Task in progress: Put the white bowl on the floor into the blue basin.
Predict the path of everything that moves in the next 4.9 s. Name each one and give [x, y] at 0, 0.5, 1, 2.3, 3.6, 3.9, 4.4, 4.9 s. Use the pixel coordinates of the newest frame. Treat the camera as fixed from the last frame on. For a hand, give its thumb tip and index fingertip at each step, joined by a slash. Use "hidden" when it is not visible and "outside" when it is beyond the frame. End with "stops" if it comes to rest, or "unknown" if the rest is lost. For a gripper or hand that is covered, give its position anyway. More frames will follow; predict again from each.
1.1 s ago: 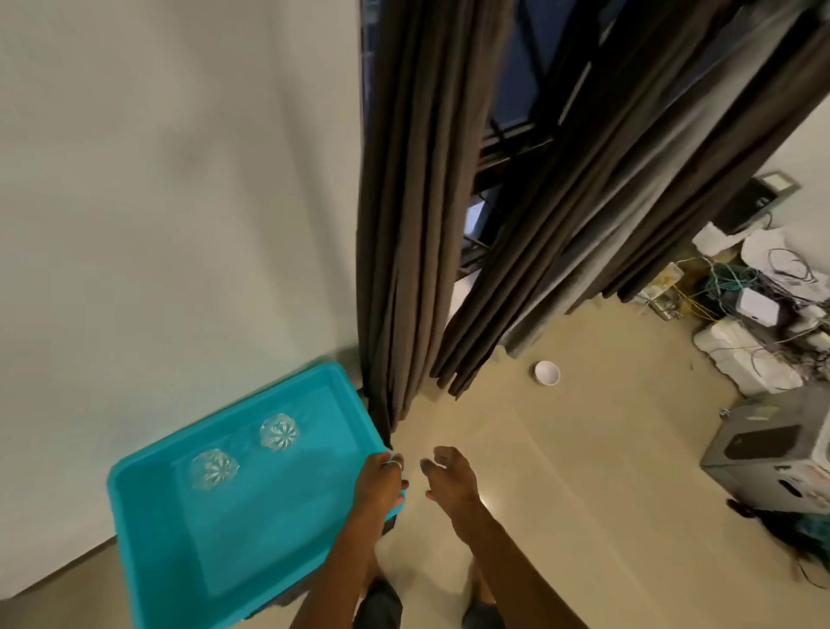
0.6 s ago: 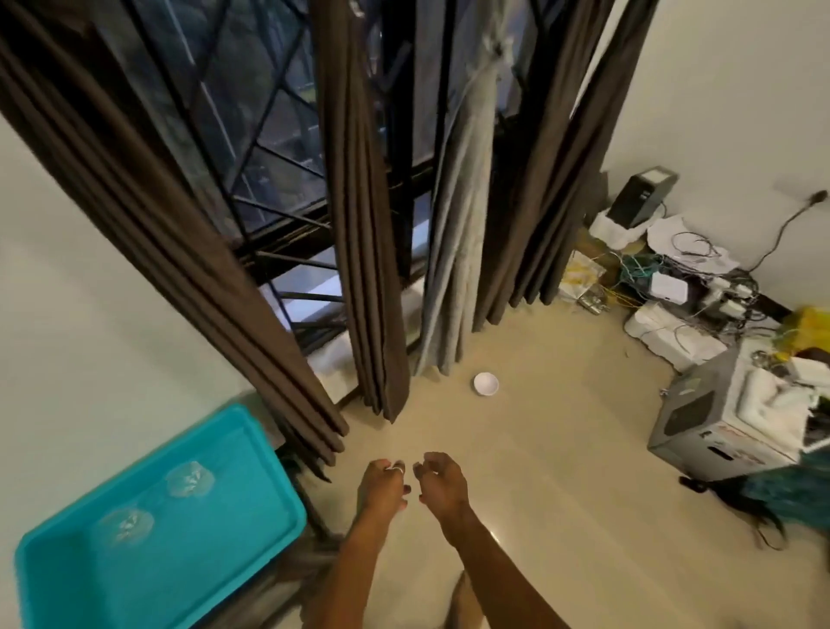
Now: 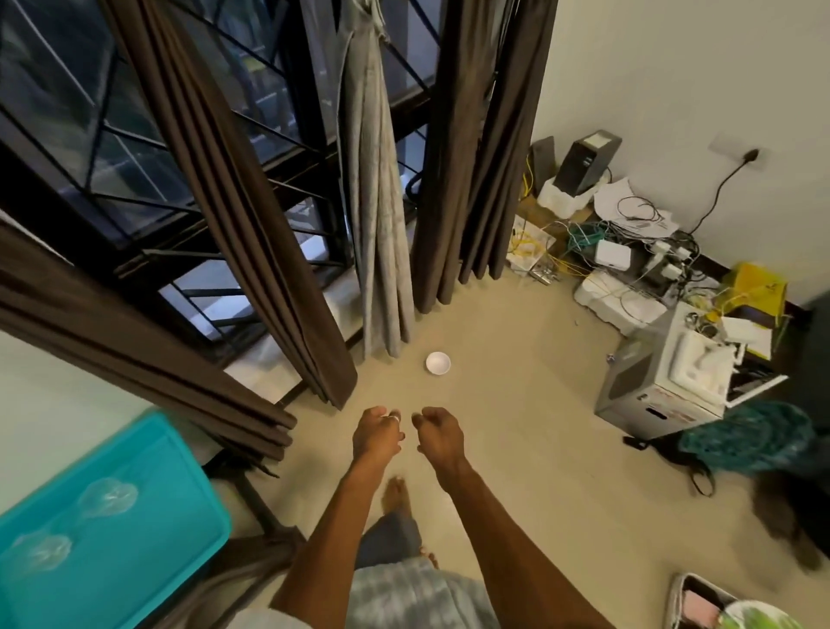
small white bowl: [438, 363] [438, 363] [438, 363] [438, 363] [446, 319] [464, 288] [481, 258] [481, 266]
left hand: [396, 415]/[386, 412] [424, 323]/[426, 324] [449, 296]/[455, 299] [446, 344]/[443, 349] [446, 326]/[433, 322] [460, 294]/[444, 293] [476, 263]/[465, 271] [477, 274]/[464, 279]
right hand: [414, 418]/[417, 417] [442, 332]/[443, 337] [471, 300]/[469, 309] [461, 335]/[460, 334] [454, 322]/[454, 312] [475, 291]/[475, 282] [498, 258]/[494, 256] [500, 266]/[492, 263]

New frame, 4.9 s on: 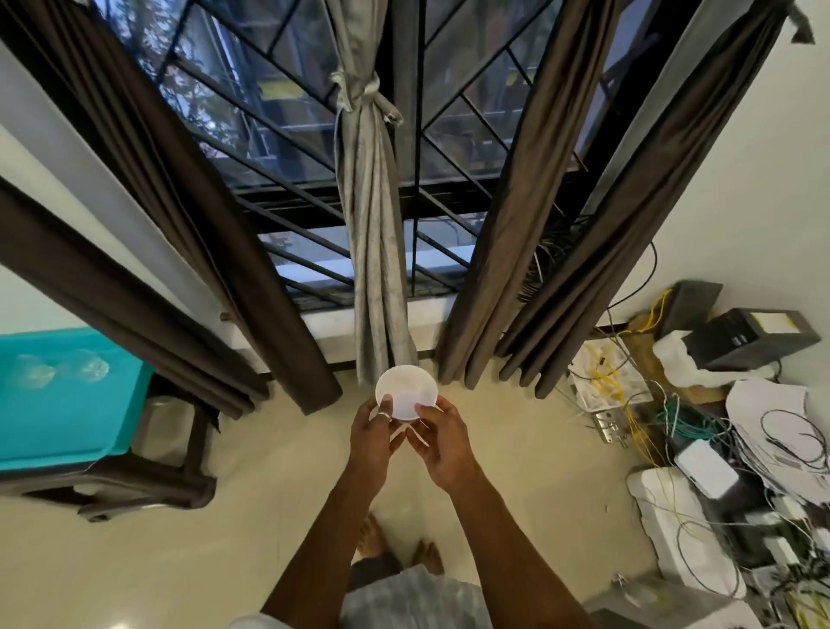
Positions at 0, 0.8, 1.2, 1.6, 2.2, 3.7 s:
small white bowl: [406, 392] [221, 454] [138, 475] [83, 419] [52, 394] [111, 360]
left hand: [389, 398]/[386, 392] [199, 468]/[210, 460] [112, 486]/[131, 480] [62, 431]/[79, 430] [29, 398]/[43, 400] [96, 384]/[109, 368]
right hand: [415, 406]/[423, 396] [233, 474]/[241, 456] [144, 497]/[154, 479] [87, 432]/[102, 421] [60, 402]/[87, 392] [104, 374]/[125, 368]

